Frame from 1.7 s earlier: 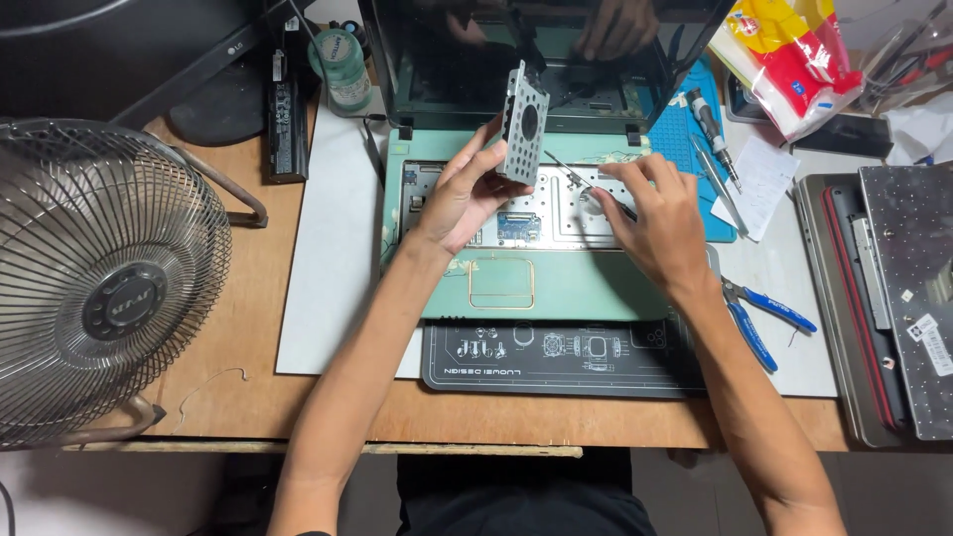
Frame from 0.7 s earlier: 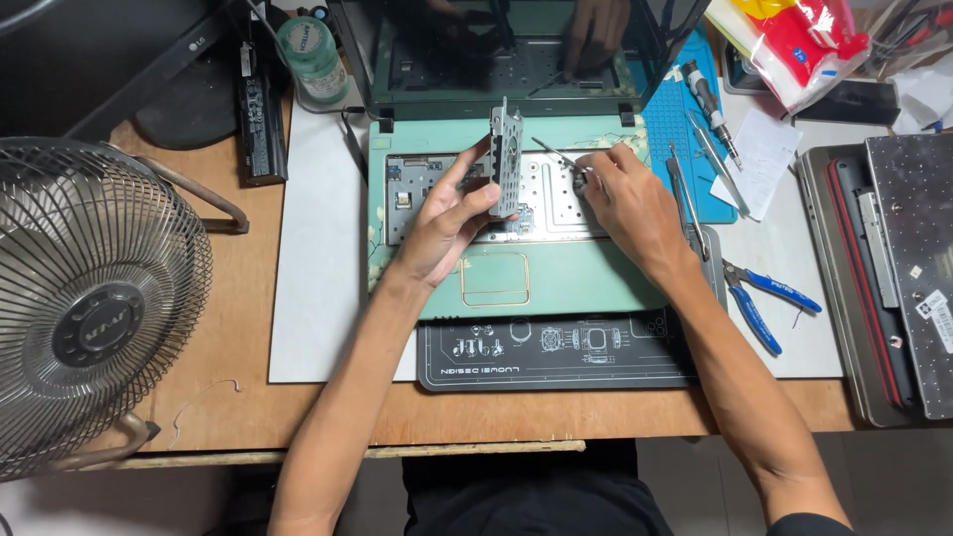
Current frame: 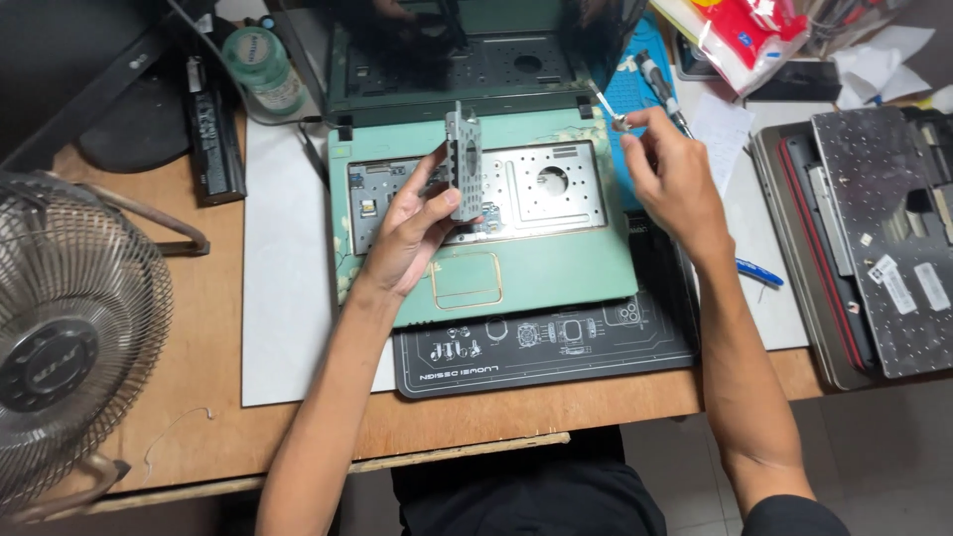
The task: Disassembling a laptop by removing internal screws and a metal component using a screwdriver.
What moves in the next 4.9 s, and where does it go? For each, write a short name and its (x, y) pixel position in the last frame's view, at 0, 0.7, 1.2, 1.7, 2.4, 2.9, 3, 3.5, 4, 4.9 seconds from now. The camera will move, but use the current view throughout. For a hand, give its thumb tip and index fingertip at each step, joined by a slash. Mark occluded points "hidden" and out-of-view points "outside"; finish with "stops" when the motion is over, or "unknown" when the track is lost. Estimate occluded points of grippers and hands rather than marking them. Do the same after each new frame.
perforated metal drive caddy: (466, 162) (467, 165) (411, 137) (413, 142) (422, 148) (419, 155) (423, 154) (424, 155) (428, 148) (509, 63)
laptop hard drive with green circuit board: (453, 161) (454, 162) hidden hidden hidden (413, 158) (412, 157) (410, 165) (406, 164) (396, 177)
black screwdriver with blue cap: (619, 124) (646, 135) (521, 251) (519, 271) stops
left hand: (455, 195)/(453, 140) (457, 196)/(454, 141) (394, 174)/(393, 122) (396, 180)/(391, 123) (414, 184)/(395, 128) (432, 185)/(398, 116) (420, 180)/(399, 119) (369, 150)/(396, 107) (365, 152)/(417, 120) (391, 177)/(386, 122)
right hand: (632, 141)/(625, 127) (660, 130)/(633, 153) (517, 256)/(528, 257) (490, 283)/(492, 277) (496, 232)/(492, 212) (431, 223)/(419, 131) (424, 219)/(417, 123) (429, 212)/(442, 134) (434, 205)/(445, 134) (555, 116)/(520, 75)

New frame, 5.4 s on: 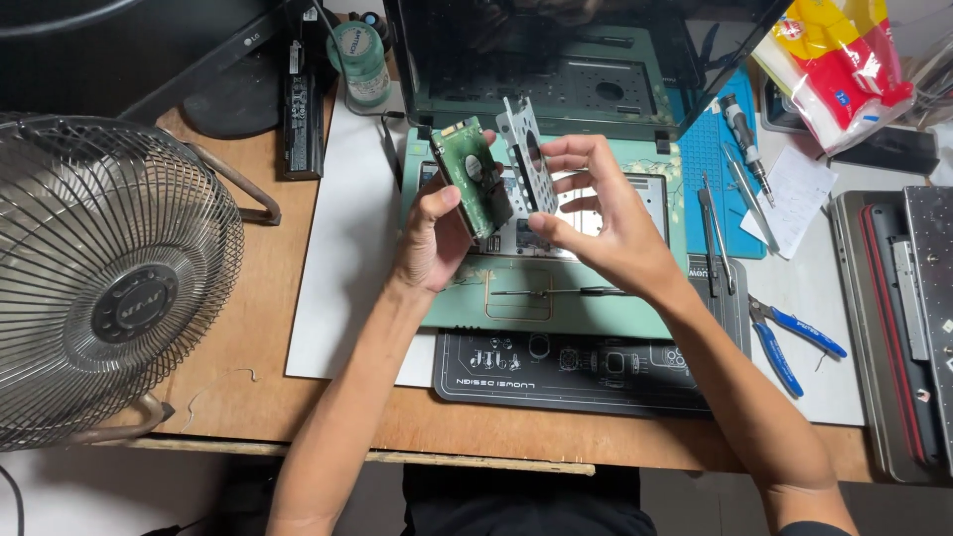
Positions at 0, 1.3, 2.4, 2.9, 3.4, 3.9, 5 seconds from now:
perforated metal drive caddy: (527, 159) (502, 181) (513, 194) (514, 207) (508, 197) (502, 190) (521, 202)
laptop hard drive with green circuit board: (472, 180) (488, 187) (511, 194) (519, 209) (513, 198) (505, 190) (525, 202)
black screwdriver with blue cap: (581, 292) (581, 292) (581, 292) (581, 292) (581, 292) (582, 294) (626, 141)
left hand: (465, 188)/(486, 137) (493, 208)/(492, 148) (508, 197)/(494, 170) (516, 208)/(516, 168) (497, 184)/(476, 127) (488, 175)/(501, 166) (506, 192)/(528, 189)
right hand: (528, 222)/(547, 146) (507, 242)/(512, 164) (517, 202)/(543, 144) (554, 198)/(549, 178) (546, 194)/(545, 179) (598, 305)/(598, 292) (637, 127)/(651, 114)

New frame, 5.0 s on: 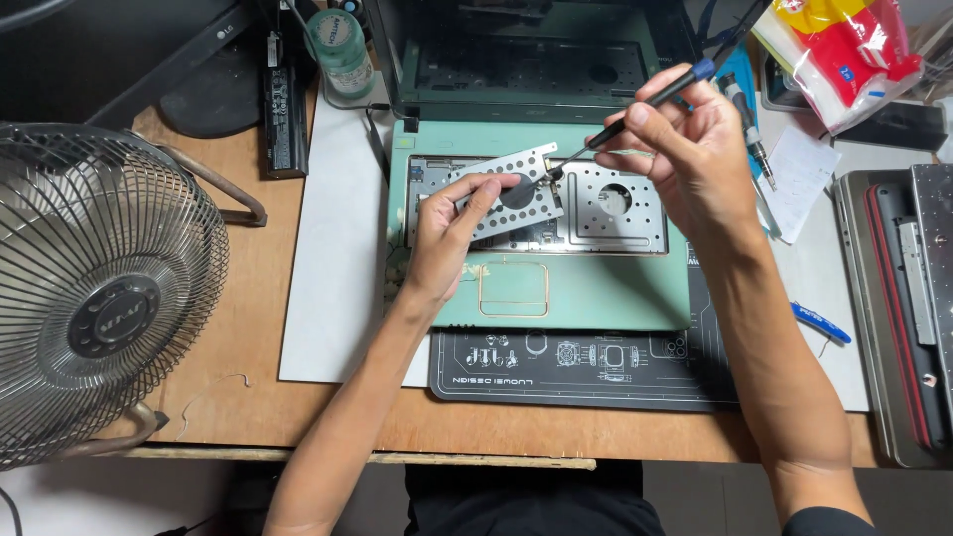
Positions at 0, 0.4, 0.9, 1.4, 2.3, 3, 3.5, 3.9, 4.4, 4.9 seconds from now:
black screwdriver with blue cap: (618, 128) (609, 141) (597, 148) (660, 132) (633, 143) (618, 150) (615, 162) (622, 151) stops
left hand: (495, 184)/(518, 180) (500, 187)/(521, 189) (523, 209)/(523, 210) (504, 193)/(510, 186) (518, 204)/(521, 200) (509, 196)/(515, 161) (511, 200)/(508, 150) (512, 200)/(496, 138) (497, 194)/(472, 118) (492, 191)/(466, 114)
right hand: (630, 112)/(645, 97) (607, 118)/(632, 108) (585, 138)/(626, 129) (681, 116)/(716, 79) (629, 136)/(729, 78) (647, 145)/(707, 148) (605, 170)/(710, 157) (657, 143)/(703, 143) (664, 133)/(702, 127) (661, 134)/(697, 135)

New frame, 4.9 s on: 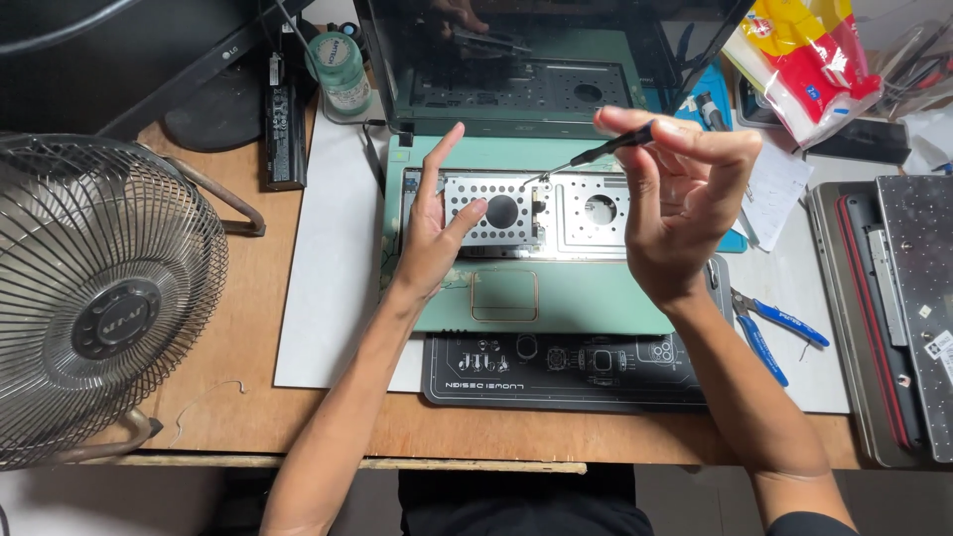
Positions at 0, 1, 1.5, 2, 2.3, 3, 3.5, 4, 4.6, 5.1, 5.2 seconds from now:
perforated metal drive caddy: (491, 211) (467, 199) (457, 196) (459, 198) (456, 198) (451, 193) (466, 199) (472, 203) (506, 163) (531, 161) (533, 162)
laptop hard drive with green circuit board: (499, 211) (473, 198) (465, 197) (467, 199) (464, 199) (458, 192) (473, 198) (480, 204) (511, 166) (534, 165) (537, 167)
black screwdriver with blue cap: (593, 155) (588, 17) hidden hidden hidden hidden (569, 17) (569, 103) (621, 92) (634, 94) (633, 97)
left hand: (484, 201)/(459, 129) (458, 190)/(425, 122) (450, 186)/(420, 120) (453, 187)/(421, 121) (450, 187)/(417, 121) (444, 184)/(410, 118) (464, 187)/(449, 141) (463, 196)/(487, 191) (512, 132)/(534, 143) (548, 142)/(560, 145) (549, 144)/(558, 151)
right hand: (636, 145)/(667, 144) (564, 1)/outside outside outside outside outside (555, 47)/(536, 30) (581, 70)/(595, 46) (657, 51)/(668, 34) (666, 48)/(689, 66) (656, 52)/(685, 70)

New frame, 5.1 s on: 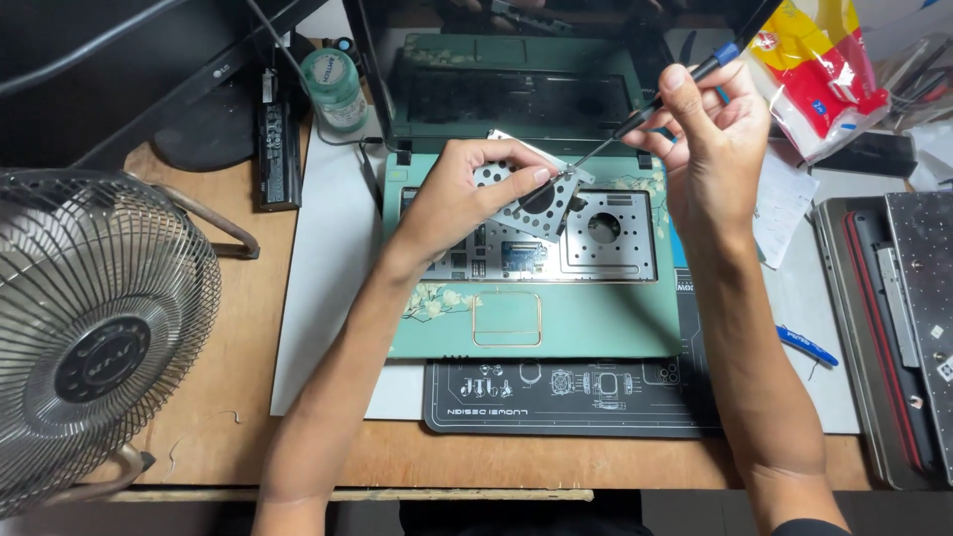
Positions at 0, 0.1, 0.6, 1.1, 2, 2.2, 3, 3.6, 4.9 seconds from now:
perforated metal drive caddy: (532, 191) (533, 191) (542, 191) (530, 175) (532, 167) (533, 170) (554, 206) (549, 203) (538, 205)
laptop hard drive with green circuit board: (535, 195) (538, 196) (546, 196) (534, 176) (536, 167) (537, 170) (555, 216) (550, 214) (538, 215)
black screwdriver with blue cap: (637, 119) (636, 121) (630, 126) (637, 119) (698, 115) (692, 114) (712, 124) (675, 131) (670, 112)
left hand: (549, 172)/(561, 173) (550, 174)/(560, 179) (562, 181)/(558, 187) (535, 160)/(531, 165) (529, 148)/(530, 154) (529, 152)/(531, 157) (557, 193)/(545, 142) (553, 187)/(551, 163) (545, 182)/(544, 168)
right hand: (670, 74)/(694, 91) (659, 77)/(689, 94) (652, 79)/(686, 95) (685, 69)/(708, 85) (759, 99)/(800, 83) (742, 90)/(800, 89) (757, 102)/(917, 85) (710, 122)/(779, 128) (729, 92)/(781, 66)

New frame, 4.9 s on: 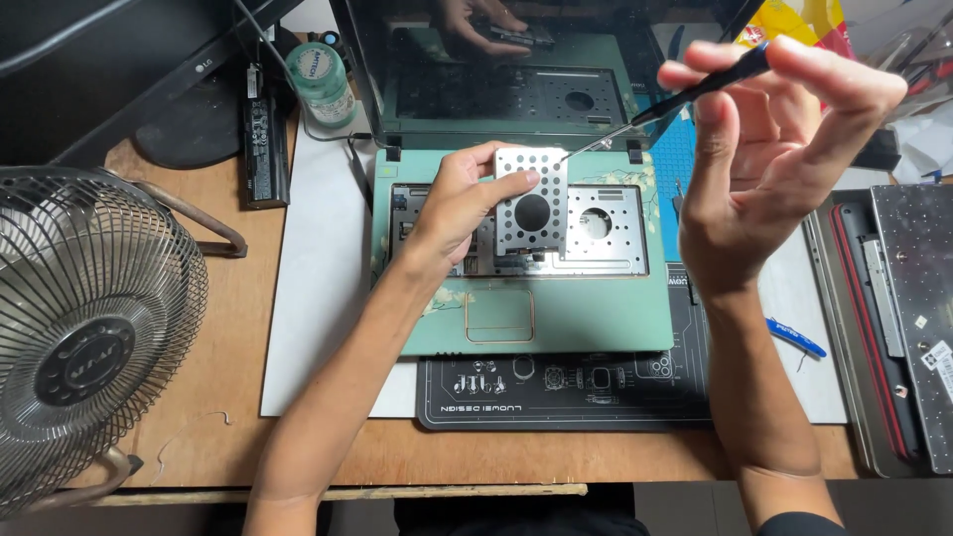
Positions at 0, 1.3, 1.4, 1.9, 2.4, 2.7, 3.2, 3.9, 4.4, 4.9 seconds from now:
perforated metal drive caddy: (532, 201) (528, 207) (529, 206) (535, 201) (562, 235) (562, 236) (545, 215) (516, 183) (517, 185) (545, 227)
laptop hard drive with green circuit board: (532, 211) (527, 216) (527, 215) (534, 212) (556, 245) (556, 247) (541, 226) (515, 196) (516, 195) (540, 238)
black screwdriver with blue cap: (667, 106) (657, 118) (662, 110) (665, 141) (619, 168) (618, 167) (705, 143) (717, 115) (707, 121) (662, 142)
left hand: (539, 178)/(537, 164) (542, 179)/(534, 180) (537, 175)/(539, 149) (542, 185)/(570, 191) (600, 243)/(602, 233) (602, 245)/(598, 243) (577, 210)/(578, 211) (539, 163)/(546, 173) (541, 163)/(546, 172) (551, 211)/(568, 119)
right hand: (727, 85)/(780, 58) (689, 95)/(776, 66) (701, 80)/(788, 58) (683, 81)/(743, 11) (617, 120)/(645, 46) (614, 122)/(645, 50) (725, 75)/(782, 1) (782, 93)/(932, 66) (752, 92)/(907, 71) (702, 131)/(787, 130)

